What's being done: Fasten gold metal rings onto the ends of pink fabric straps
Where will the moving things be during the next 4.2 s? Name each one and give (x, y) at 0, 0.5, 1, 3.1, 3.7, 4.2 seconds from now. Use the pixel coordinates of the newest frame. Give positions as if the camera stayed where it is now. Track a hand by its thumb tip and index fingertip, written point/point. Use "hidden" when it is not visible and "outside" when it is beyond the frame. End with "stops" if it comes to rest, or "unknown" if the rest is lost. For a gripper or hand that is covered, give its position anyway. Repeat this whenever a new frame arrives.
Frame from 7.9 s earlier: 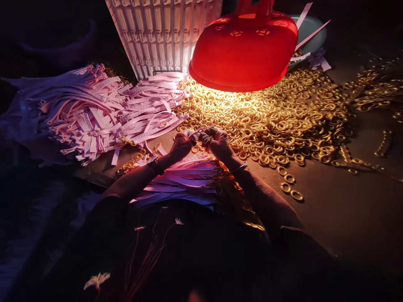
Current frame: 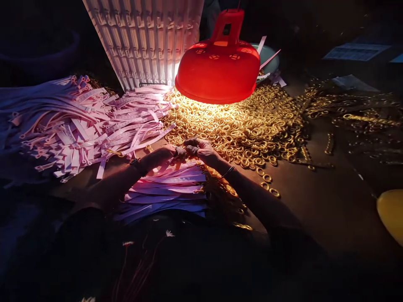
pink fabric strap: (180, 152) (183, 147) hidden (185, 144) (188, 147) (186, 143)
gold metal ring: hidden hidden (198, 121) (200, 141) (196, 145) (194, 141)
left hand: (184, 156)/(180, 159) (191, 152)/(186, 154) unknown
right hand: (184, 144)/(185, 144) (196, 117)/(190, 113) (192, 120)/(193, 125) (192, 136)/(199, 137) (192, 137)/(196, 147) (188, 136)/(195, 141)

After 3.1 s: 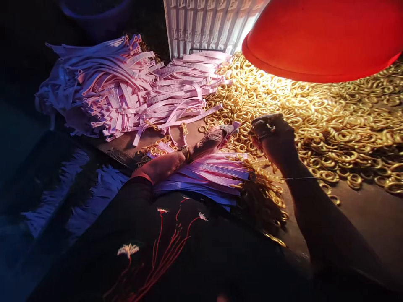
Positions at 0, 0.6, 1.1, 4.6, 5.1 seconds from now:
left hand: (235, 126)/(229, 131) (248, 132)/(228, 138) (250, 125)/(237, 132) unknown
right hand: (247, 121)/(253, 125) (246, 123)/(246, 136) (242, 121)/(247, 128) (281, 150)/(274, 153) (245, 110)/(247, 113)

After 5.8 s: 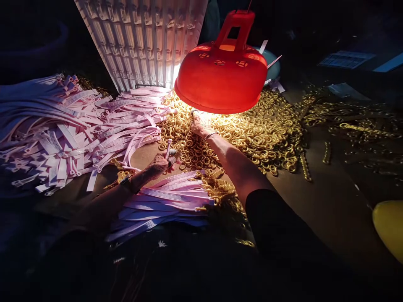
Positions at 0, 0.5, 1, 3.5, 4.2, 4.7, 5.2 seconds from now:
pink fabric strap: (168, 154) (163, 153) (171, 152) hidden (184, 158) (183, 161) (194, 215)
gold metal ring: hidden hidden (194, 139) (195, 149) (194, 157) (192, 158) (203, 211)
left hand: (182, 158)/(181, 161) (179, 156)/(172, 160) (183, 156)/(181, 159) unknown
right hand: (193, 122)/(192, 118) (195, 124)/(192, 122) (190, 147)/(188, 145) (188, 142)/(193, 146) (186, 148)/(196, 155) (188, 169)/(190, 162) (193, 215)/(200, 213)

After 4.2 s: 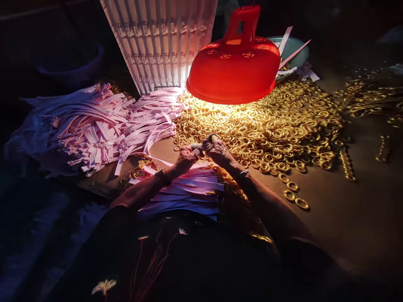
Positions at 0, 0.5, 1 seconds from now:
pink fabric strap: (195, 148) (193, 148) (202, 194)
gold metal ring: (205, 146) (202, 146) (211, 193)
left hand: (205, 147)/(201, 152) (206, 145)/(191, 154) (215, 199)/(202, 197)
right hand: (197, 137)/(207, 145) (198, 155)/(201, 150) (201, 194)/(209, 195)

